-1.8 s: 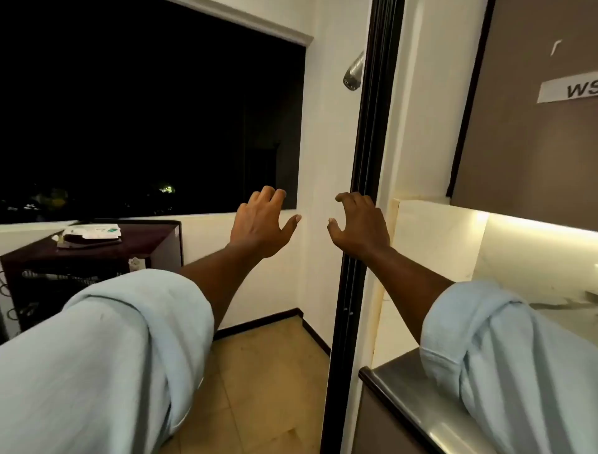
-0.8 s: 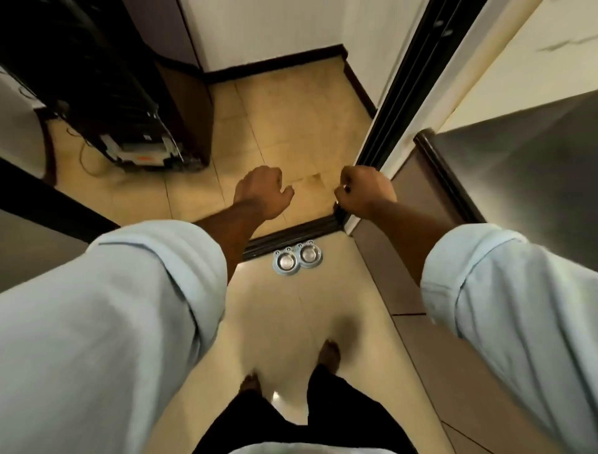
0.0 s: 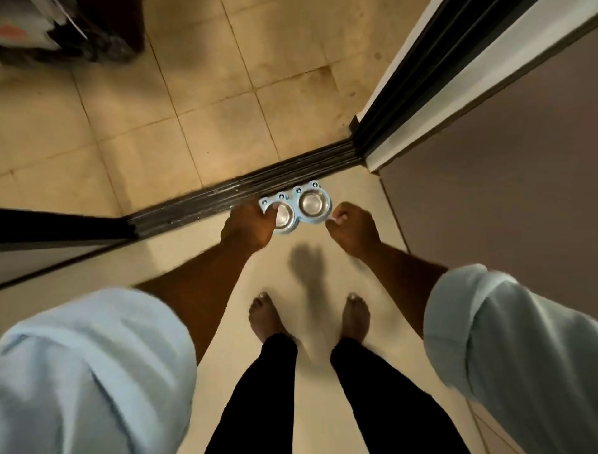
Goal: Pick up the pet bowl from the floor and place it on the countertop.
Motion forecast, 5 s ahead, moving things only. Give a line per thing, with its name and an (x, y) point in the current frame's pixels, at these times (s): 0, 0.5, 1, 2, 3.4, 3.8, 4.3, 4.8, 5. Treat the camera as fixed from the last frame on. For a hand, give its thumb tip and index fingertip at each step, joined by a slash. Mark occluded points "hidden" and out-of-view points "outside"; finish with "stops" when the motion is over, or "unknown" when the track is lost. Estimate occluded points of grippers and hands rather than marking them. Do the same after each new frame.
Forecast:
steel pet bowl: (280, 215) (280, 215) (281, 214) (272, 183) hidden outside outside outside outside
steel pet bowl: (313, 203) (313, 203) (314, 202) (319, 176) hidden outside outside outside outside
left hand: (275, 204)/(262, 222) (270, 220)/(259, 229) (267, 219)/(258, 224) (256, 198)/(250, 194) unknown
right hand: (328, 225)/(333, 223) (317, 210)/(328, 209) (324, 205)/(331, 207) (336, 173)/(336, 175) unknown

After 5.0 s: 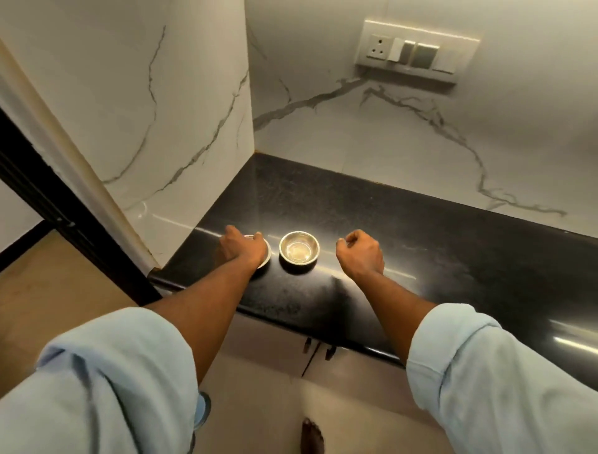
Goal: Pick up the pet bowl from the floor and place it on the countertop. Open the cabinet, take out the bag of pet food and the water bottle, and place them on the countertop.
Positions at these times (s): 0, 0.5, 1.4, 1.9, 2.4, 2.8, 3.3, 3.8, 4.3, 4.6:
left hand: (259, 234)/(236, 233) (339, 189)/(317, 169) outside outside outside outside outside/(584, 59) outside outside outside
right hand: (341, 240)/(345, 244) (410, 196)/(414, 192) outside (571, 65)/outside outside outside outside unknown

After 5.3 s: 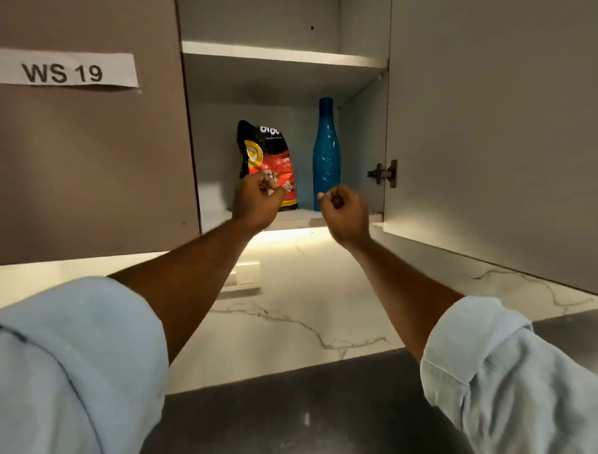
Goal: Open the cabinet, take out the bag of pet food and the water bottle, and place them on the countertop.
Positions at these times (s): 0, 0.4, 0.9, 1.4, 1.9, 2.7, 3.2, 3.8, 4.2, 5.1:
black and red pet food bag: (267, 166) (267, 168) (266, 168) (266, 165) (257, 169) (236, 377) (224, 425) (225, 431) (223, 408) (223, 408)
left hand: (282, 191)/(275, 193) (267, 188)/(227, 169) (276, 192)/(252, 192) (272, 197)/(253, 194) (264, 212)/(251, 200) (229, 430)/(219, 398) outside/(199, 441) outside/(198, 446) (161, 428)/(172, 407) (278, 229)/(267, 233)
right hand: (322, 197)/(329, 207) (273, 192)/(279, 185) (270, 180)/(285, 184) (269, 183)/(294, 180) (264, 194)/(288, 182) (247, 407)/(258, 377) (243, 426)/(246, 408) (250, 453)/(251, 420) (262, 407)/(258, 372) (293, 230)/(300, 231)

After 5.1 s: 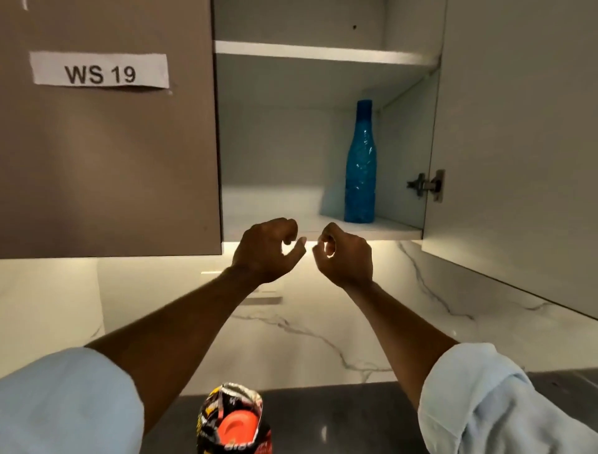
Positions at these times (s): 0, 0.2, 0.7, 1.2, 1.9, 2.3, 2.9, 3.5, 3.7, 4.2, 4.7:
blue water bottle: (361, 166) (361, 166) (362, 166) (364, 164) (359, 164) (336, 265) (325, 399) (334, 430) (333, 438) (335, 444) (335, 444)
left hand: (302, 240)/(290, 243) (311, 203)/(302, 207) (318, 210)/(306, 207) (319, 213)/(307, 219) (298, 247)/(286, 235) (284, 327)/(273, 308) (291, 424)/(280, 405) (296, 433)/(283, 416) (296, 432)/(283, 413) (304, 445)/(291, 418) (293, 436)/(277, 397)
right hand: (319, 242)/(326, 243) (336, 202)/(340, 208) (343, 183)/(381, 170) (342, 198)/(370, 185) (331, 211)/(372, 190) (310, 313)/(349, 291) (306, 450)/(331, 418) outside/(338, 439) outside/(339, 440) outside/(364, 422) (406, 381)/(394, 386)

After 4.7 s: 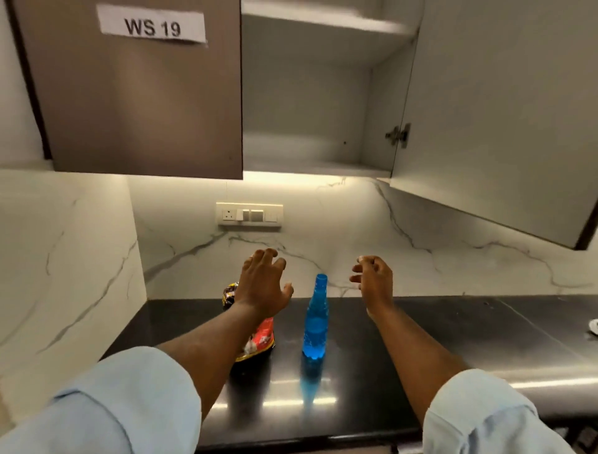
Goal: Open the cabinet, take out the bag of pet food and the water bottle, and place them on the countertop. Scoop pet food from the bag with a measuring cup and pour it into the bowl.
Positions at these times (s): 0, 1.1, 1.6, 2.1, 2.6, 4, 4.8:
brown cabinet door with task sheet: (500, 112) (480, 89) (352, 80) (337, 92) (332, 106) (292, 171) (292, 171)
left hand: (292, 283)/(283, 266) (333, 257)/(314, 242) (320, 222)/(294, 219) (268, 180)/(257, 191) (264, 182)/(261, 205) (233, 293)/(225, 300) (221, 298)/(224, 303)
right hand: (364, 260)/(356, 265) (431, 199)/(420, 197) (351, 192)/(336, 196) (330, 187)/(321, 203) (323, 183)/(316, 205) (245, 312)/(243, 304) (249, 309)/(240, 302)

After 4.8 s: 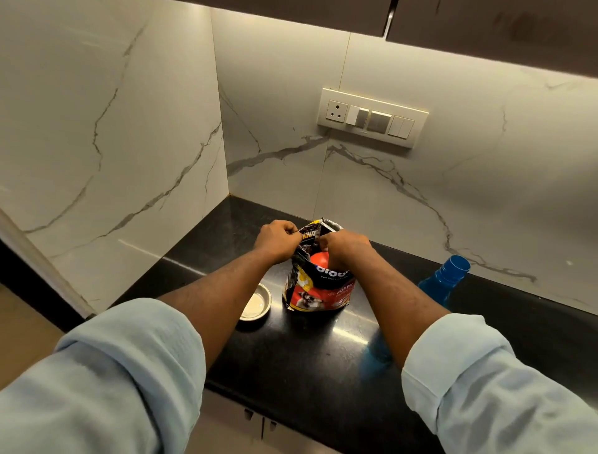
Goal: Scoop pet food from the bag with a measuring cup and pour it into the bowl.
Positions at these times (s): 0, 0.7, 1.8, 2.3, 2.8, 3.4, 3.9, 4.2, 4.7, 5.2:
red measuring cup: (320, 260) (321, 267) hidden (323, 257) (326, 258) (328, 249) (334, 236) (312, 223) (222, 250) (214, 284)
left hand: (296, 234)/(299, 242) (297, 240)/(300, 247) (297, 248)/(300, 250) (297, 243)/(300, 247) (298, 243)/(299, 250) (296, 242)/(296, 250) (294, 240)/(292, 248) (278, 225)/(275, 240) (180, 266)/(179, 272) (176, 309)/(169, 317)
right hand: (328, 260)/(319, 245) (311, 262)/(333, 258) (338, 267)/(348, 258) (335, 255)/(338, 249) (331, 262)/(338, 245) (345, 247)/(344, 232) (351, 248)/(360, 230) (326, 232)/(338, 214) (240, 252)/(238, 237) (227, 278)/(223, 267)

